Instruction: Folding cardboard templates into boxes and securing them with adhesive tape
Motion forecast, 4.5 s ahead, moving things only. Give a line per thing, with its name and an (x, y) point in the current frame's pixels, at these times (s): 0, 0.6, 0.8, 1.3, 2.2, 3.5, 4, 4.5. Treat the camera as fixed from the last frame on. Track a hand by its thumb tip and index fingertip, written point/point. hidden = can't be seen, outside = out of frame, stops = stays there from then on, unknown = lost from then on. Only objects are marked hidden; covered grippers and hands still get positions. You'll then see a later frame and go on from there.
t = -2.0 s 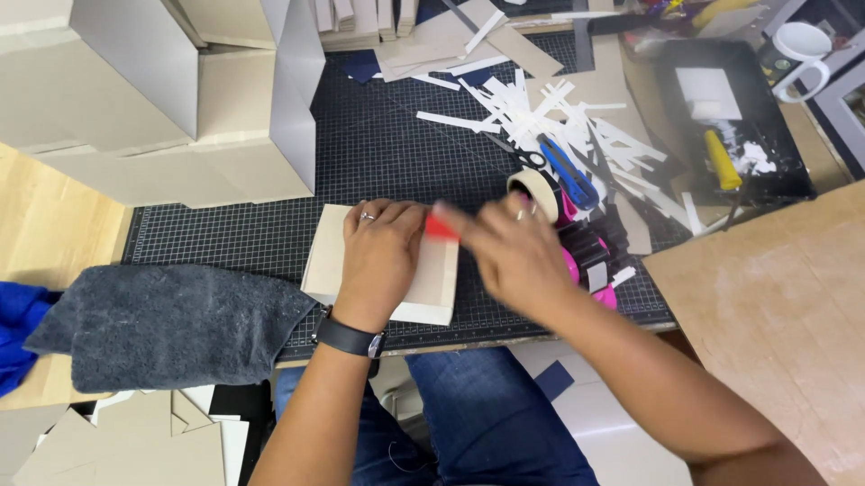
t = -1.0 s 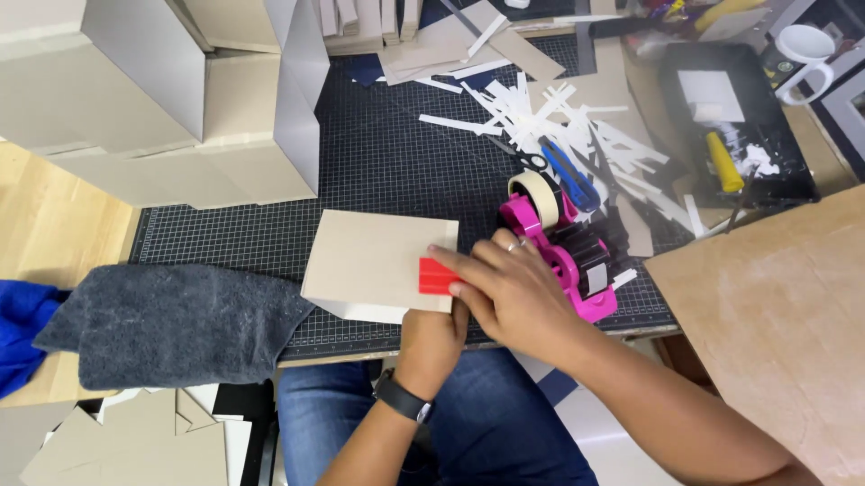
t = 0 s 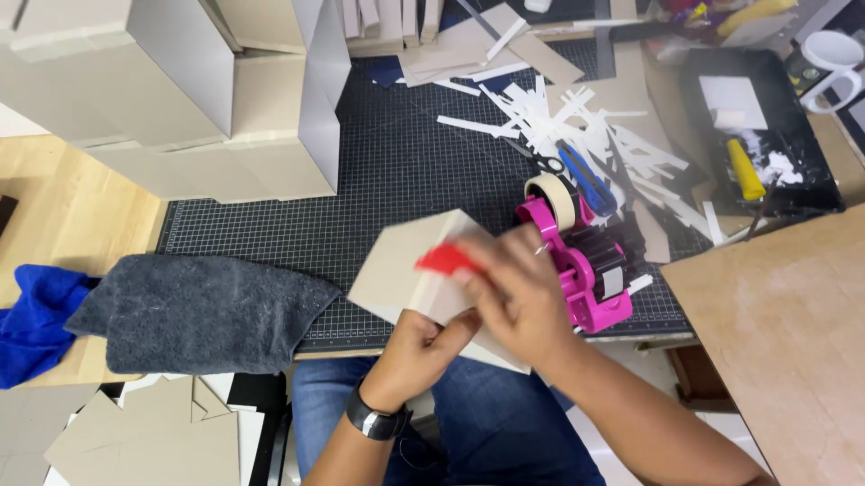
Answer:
beige cardboard box: (426, 281) (429, 285) (436, 287) (443, 292) (430, 296) (440, 296) (396, 266) (401, 249)
red plastic squeegee: (449, 261) (443, 259) (470, 209) (468, 208) (467, 244) (702, 161) (654, 216) (654, 216)
left hand: (476, 317)/(480, 307) (469, 325)/(471, 298) (463, 326)/(468, 291) (462, 335)/(465, 298) (462, 342)/(466, 301) (455, 344)/(470, 319) (448, 316)/(443, 329) (477, 282)/(475, 270)
right hand: (468, 275)/(458, 238) (459, 270)/(447, 233) (476, 215)/(473, 179) (474, 219)/(473, 182) (477, 255)/(474, 213) (701, 180)/(735, 137) (542, 285)/(565, 223) (451, 325)/(488, 232)

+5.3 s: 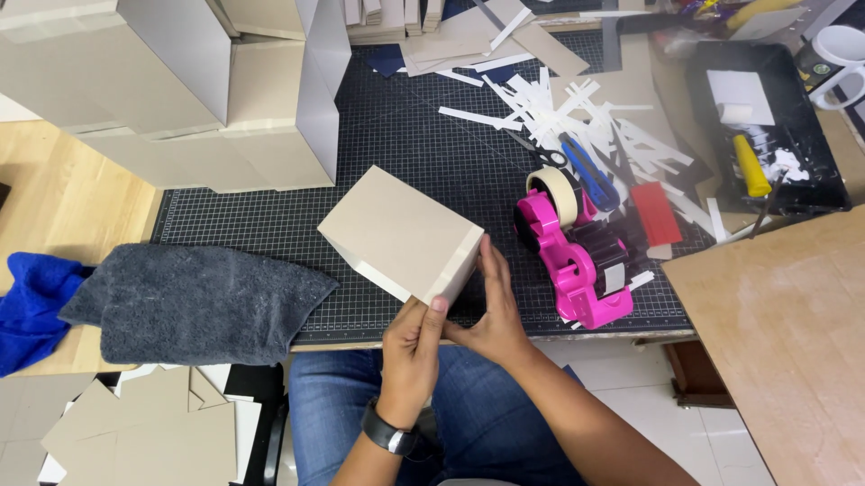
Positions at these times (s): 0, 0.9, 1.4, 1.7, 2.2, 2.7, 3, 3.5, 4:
beige cardboard box: (403, 239) (412, 232) (454, 226) (443, 240) (422, 254) (435, 257) (431, 254) (428, 254) (423, 254)
long thin glue brush: (769, 205) (769, 205) (769, 205) (769, 205) (769, 205) (858, 185) (857, 185) (861, 198) (638, 319)
left hand: (439, 303)/(458, 306) (350, 284)/(345, 257) (458, 297)/(462, 263) (519, 280)/(522, 242) (509, 236)/(491, 235) (506, 215)/(483, 224) (498, 202)/(482, 226) (494, 197)/(479, 217) (498, 201)/(488, 217)
right hand: (435, 318)/(491, 240) (486, 267)/(512, 224) (501, 295)/(489, 295) (520, 280)/(512, 275) (782, 247)/(804, 212) outside/(841, 188) (857, 176)/(829, 186) (856, 180)/(831, 189) (624, 317)/(597, 302)

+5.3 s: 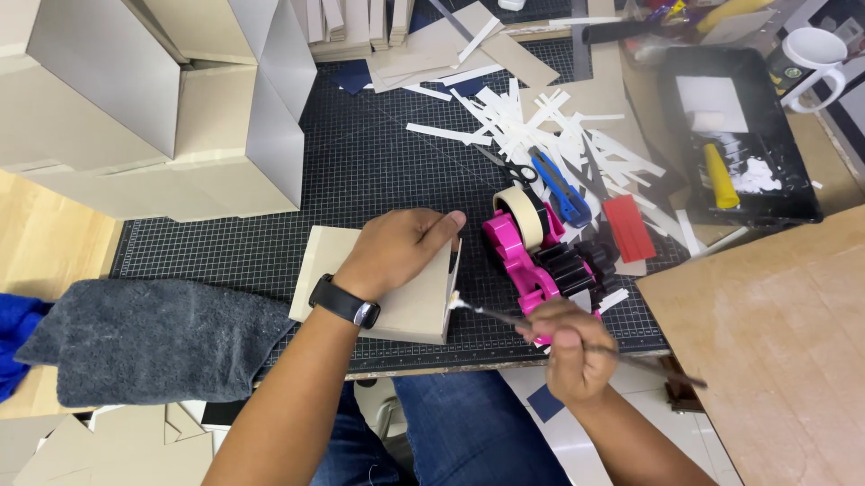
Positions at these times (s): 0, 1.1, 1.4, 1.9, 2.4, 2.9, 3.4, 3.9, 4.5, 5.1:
beige cardboard box: (378, 288) (383, 289) (383, 290) (383, 291) (382, 292) (382, 291) (382, 293) (380, 292) (379, 302) (366, 313)
long thin glue brush: (578, 342) (595, 286) (596, 297) (595, 296) (568, 363) (562, 424) (553, 352) (699, 330) (716, 268) (730, 218)
left hand: (463, 214)/(452, 251) (474, 212)/(446, 264) (472, 213)/(447, 265) (472, 216)/(446, 267) (466, 220)/(459, 269) (466, 221)/(459, 269) (466, 222)/(455, 264) (467, 225)/(458, 271) (494, 312)/(438, 317) (424, 270)/(426, 255)
right hand: (568, 331)/(537, 327) (589, 274)/(559, 270) (589, 283)/(559, 281) (585, 285)/(557, 278) (557, 359)/(537, 341) (551, 425)/(522, 410) (538, 337)/(522, 327) (679, 290)/(660, 288) (818, 226)/(862, 187) (423, 392)/(405, 331)

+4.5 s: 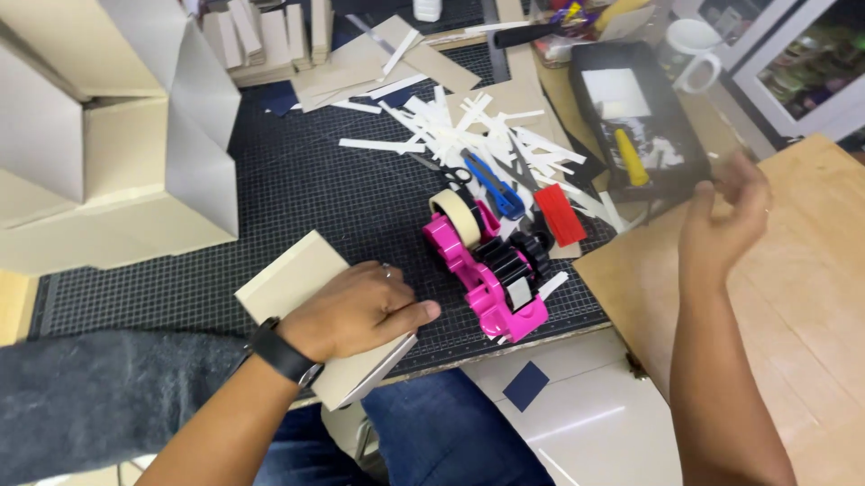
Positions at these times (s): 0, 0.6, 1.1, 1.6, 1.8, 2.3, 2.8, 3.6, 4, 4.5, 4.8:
beige cardboard box: (324, 321) (315, 334) (322, 322) (340, 299) (338, 288) (323, 286) (323, 286) (323, 286) (327, 271) (334, 255) (334, 252)
long thin glue brush: (640, 232) (651, 190) stops
left hand: (435, 312)/(384, 326) (362, 283)/(363, 267) (373, 274)/(384, 260) (381, 252)/(397, 238) (373, 242)/(386, 225) (110, 337)/(110, 306) (165, 389)/(164, 357) (279, 402)/(241, 331) (344, 341)/(333, 289) (354, 319)/(344, 272) (356, 316)/(345, 269)
right hand: (711, 191)/(737, 153) (383, 403)/(357, 346) (367, 443)/(327, 403) (397, 360)/(387, 347) (393, 337)/(390, 323) (394, 381)/(421, 352) (186, 460)/(170, 370) (390, 356)/(408, 308) (386, 314)/(387, 291) (388, 299)/(399, 272) (390, 295)/(402, 268)

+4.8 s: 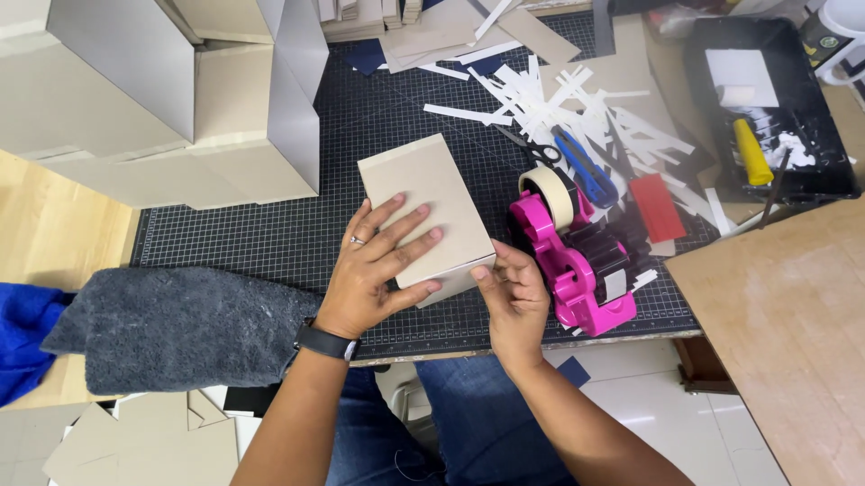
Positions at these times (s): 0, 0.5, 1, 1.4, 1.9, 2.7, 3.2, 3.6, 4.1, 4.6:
left hand: (446, 285)/(443, 235) (451, 281)/(446, 233) (452, 281)/(447, 234) (454, 280)/(449, 235) (454, 280)/(450, 236) (455, 280)/(452, 239) (454, 280)/(450, 239) (454, 281)/(450, 240) (450, 280)/(444, 240) (426, 287)/(446, 243)
right hand: (477, 268)/(492, 242) (478, 266)/(494, 241) (480, 267)/(494, 242) (481, 266)/(493, 242) (482, 268)/(495, 244) (481, 268)/(494, 242) (482, 267)/(496, 247) (481, 268)/(498, 252) (644, 228)/(653, 215) (648, 213)/(615, 222)

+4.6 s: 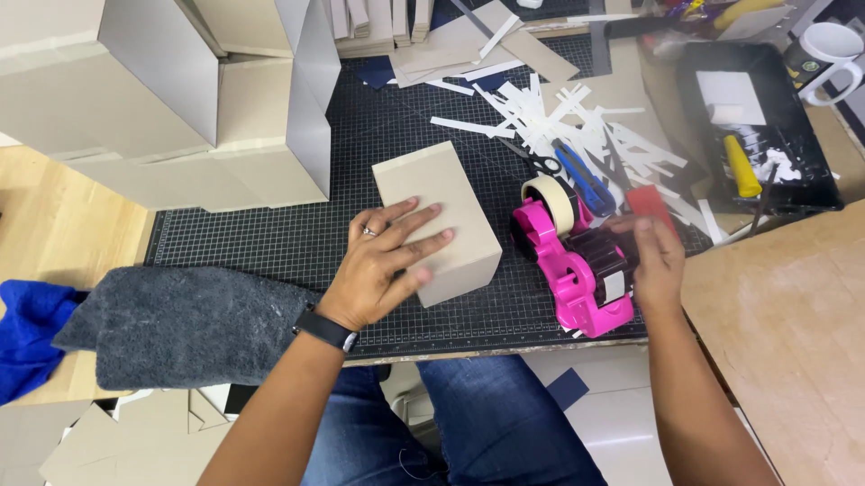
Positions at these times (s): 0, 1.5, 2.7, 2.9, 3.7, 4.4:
left hand: (436, 278)/(455, 239) (436, 315)/(453, 241) (430, 298)/(454, 238) (429, 299)/(453, 238) (427, 306)/(451, 238) (433, 261)/(449, 242)
right hand: (643, 217)/(612, 226) (498, 270)/(510, 243) (495, 263)/(502, 250) (497, 262)/(510, 244) (498, 262)/(505, 249) (505, 263)/(517, 235)

